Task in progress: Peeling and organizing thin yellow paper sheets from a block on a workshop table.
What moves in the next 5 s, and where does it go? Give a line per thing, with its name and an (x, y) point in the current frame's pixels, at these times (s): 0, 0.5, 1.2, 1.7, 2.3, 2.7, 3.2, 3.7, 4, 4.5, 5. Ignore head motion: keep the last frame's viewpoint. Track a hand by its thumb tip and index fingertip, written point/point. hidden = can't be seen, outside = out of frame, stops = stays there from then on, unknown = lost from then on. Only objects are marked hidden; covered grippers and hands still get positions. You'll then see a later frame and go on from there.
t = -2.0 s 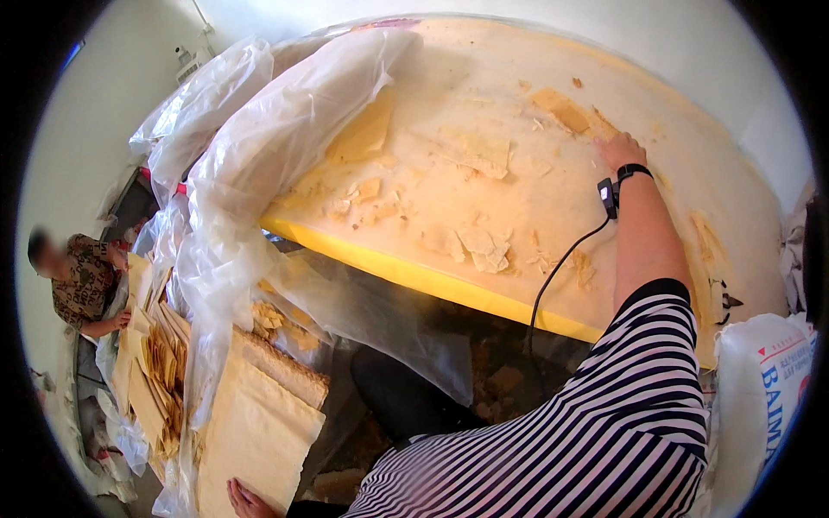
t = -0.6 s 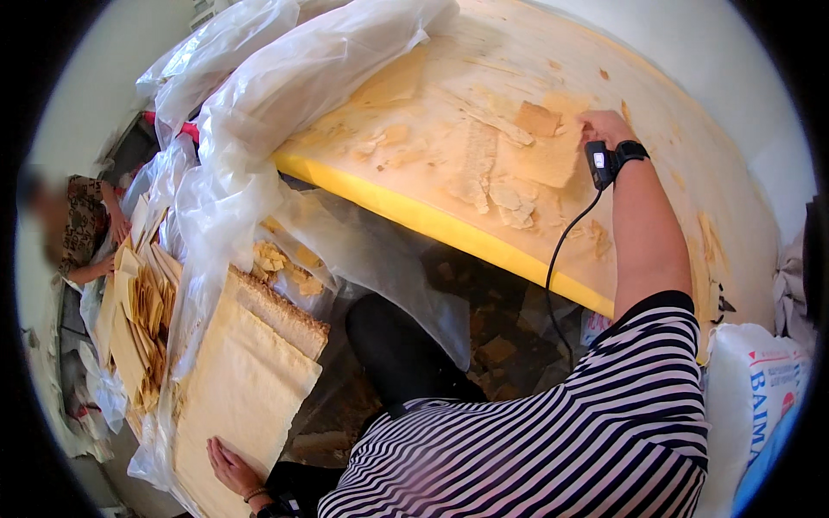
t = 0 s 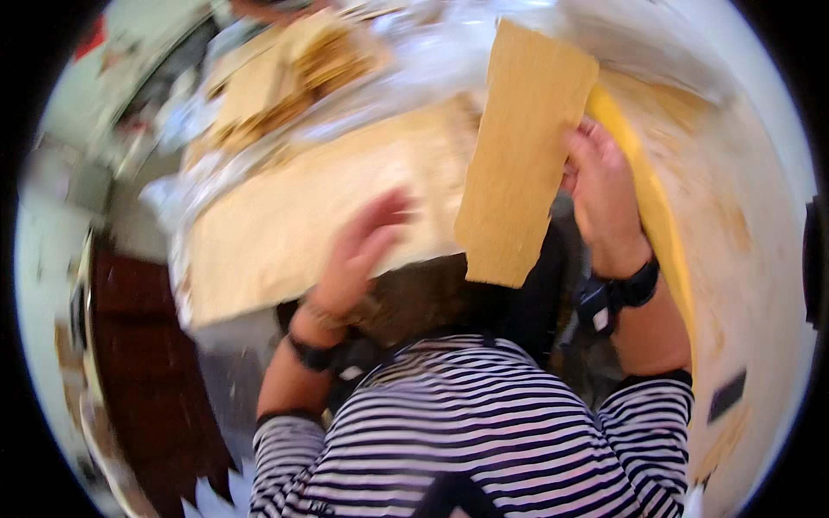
narrow yellow sheet strip: (521, 153) (304, 235) (300, 229) hidden hidden hidden hidden hidden hidden hidden hidden
large thin yellow sheet: (330, 214) (330, 214) (331, 222) (280, 221) (299, 233) (319, 230) (322, 234) (375, 244) (387, 221) (367, 253) (352, 195)
left hand: (385, 226)/(392, 194) (294, 236)/(281, 227) (300, 239)/(284, 220) (234, 235)/(239, 222) (244, 251)/(231, 233) (217, 313)/(222, 318) (276, 324)/(283, 318) (266, 309)/(261, 277) (304, 273)/(321, 251) (307, 323)/(320, 305) (312, 262)/(313, 250)
right hand: (573, 126)/(561, 118) (448, 257)/(446, 278) (461, 209)/(454, 217) (245, 272)/(245, 248) (305, 213)/(326, 218) (370, 186)/(381, 185) (346, 300)/(313, 265) (428, 264)/(408, 258) (444, 239)/(423, 231) (427, 257)/(408, 249) (411, 219)/(425, 214)

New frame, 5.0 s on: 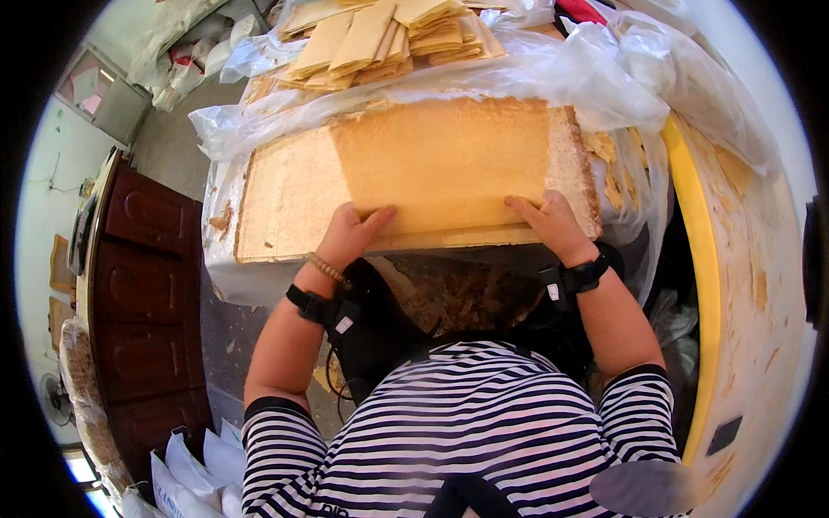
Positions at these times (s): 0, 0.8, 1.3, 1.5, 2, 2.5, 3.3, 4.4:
large thin yellow sheet: (443, 168) (448, 175) (452, 219) (450, 215) (452, 207) (442, 207) (385, 22) hidden
left hand: (393, 222)/(393, 211) (438, 233)/(446, 179) (393, 256)/(408, 241) (389, 232)/(393, 227) (391, 200)/(367, 188) (481, 254)/(477, 195) (328, 88)/(335, 55) (409, 335)/(416, 327)
right hand: (506, 207)/(514, 206) (497, 224)/(485, 186) (525, 219)/(518, 213) (522, 191)/(516, 189) (517, 184)/(528, 189) (492, 195)/(504, 154) (553, 157)/(552, 144) (602, 168)/(597, 157)

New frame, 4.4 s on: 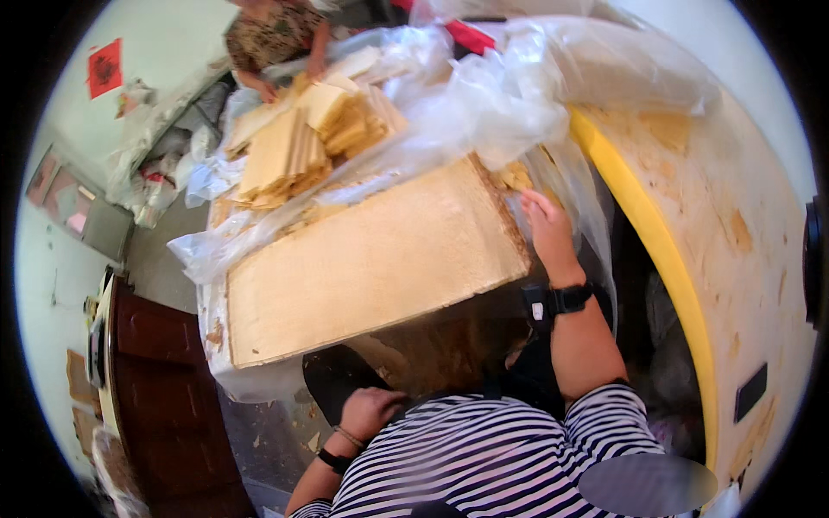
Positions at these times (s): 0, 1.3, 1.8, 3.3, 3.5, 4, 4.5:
left hand: (398, 403)/(404, 395) (419, 393)/(423, 387) (421, 392)/(429, 380) (428, 398)/(429, 395) (423, 398)/(421, 397) (424, 395)/(425, 389) (432, 393)/(433, 390)
right hand: (530, 203)/(524, 193) (539, 220)/(537, 214) (532, 230)/(539, 222) (547, 241)/(546, 235) (540, 235)/(539, 229) (505, 256)/(507, 231) (512, 224)/(524, 198)

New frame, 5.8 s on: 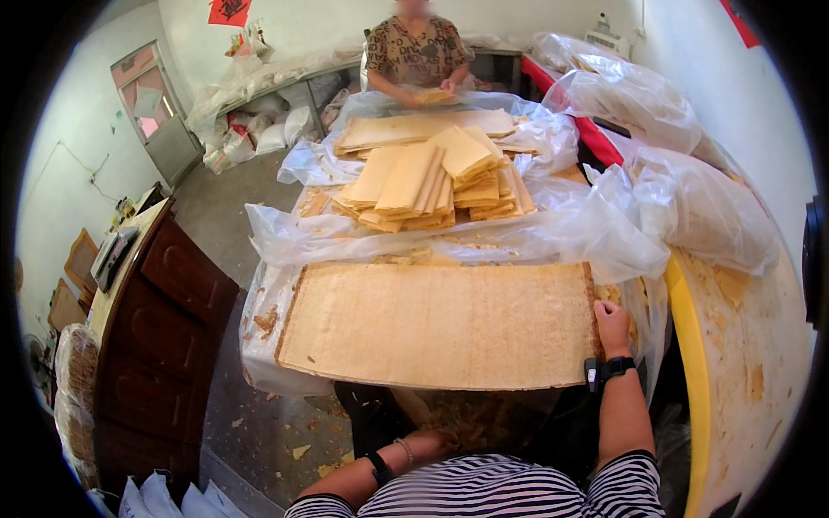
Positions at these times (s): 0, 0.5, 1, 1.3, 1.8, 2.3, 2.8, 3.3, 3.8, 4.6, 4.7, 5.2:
large thin yellow sheet: (438, 325) (438, 325) (452, 319) (473, 328) (470, 336) (467, 343) (469, 342) (464, 345) stops
left hand: (451, 446)/(455, 442) (446, 427)/(456, 422) (536, 357)/(548, 345) (362, 291)/(376, 282) (551, 283)/(570, 248) (558, 289)/(567, 280) (557, 290)/(565, 268) (559, 286)/(561, 278) (562, 288)/(562, 281) stops
right hand: (596, 299)/(598, 304) (580, 289)/(587, 283) (574, 266)/(574, 263) (581, 273)/(579, 270) (587, 284)/(586, 277) (579, 285)/(579, 280) (581, 278)/(574, 278) (578, 279)/(572, 283) (572, 274)/(566, 280) (574, 280)/(568, 285) (584, 273)/(578, 278) (580, 284)/(578, 283)

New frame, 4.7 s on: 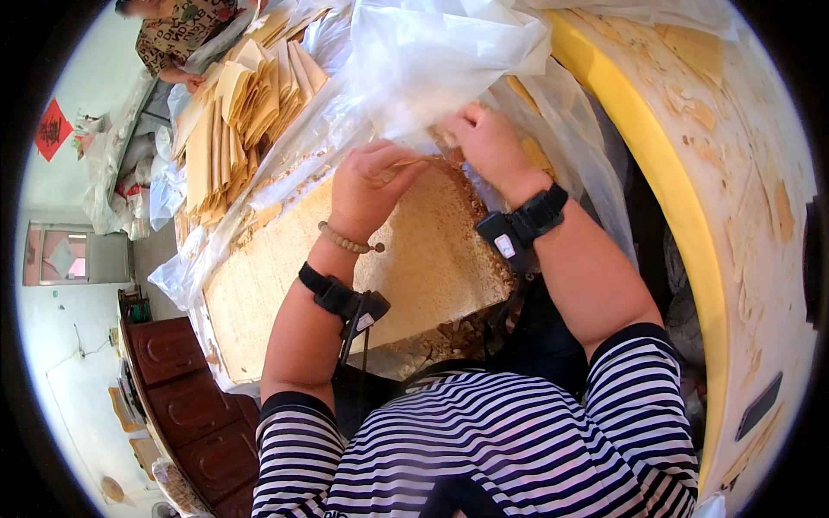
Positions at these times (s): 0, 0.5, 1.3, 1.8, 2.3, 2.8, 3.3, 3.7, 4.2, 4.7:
left hand: (418, 166)/(417, 155) (416, 163)/(415, 152) (408, 150)/(407, 144) (409, 144)/(406, 140) (440, 161)/(433, 159) (446, 163)/(435, 163) (455, 175)/(446, 171) stops
right hand: (437, 123)/(437, 131) (434, 144)/(439, 140) (449, 136)/(449, 142) (444, 157)/(454, 153) (453, 161)/(458, 153) (469, 159)/(469, 159) (473, 174)/(482, 165) (495, 169)/(498, 162) (471, 186)/(489, 178) (483, 185)/(492, 185)

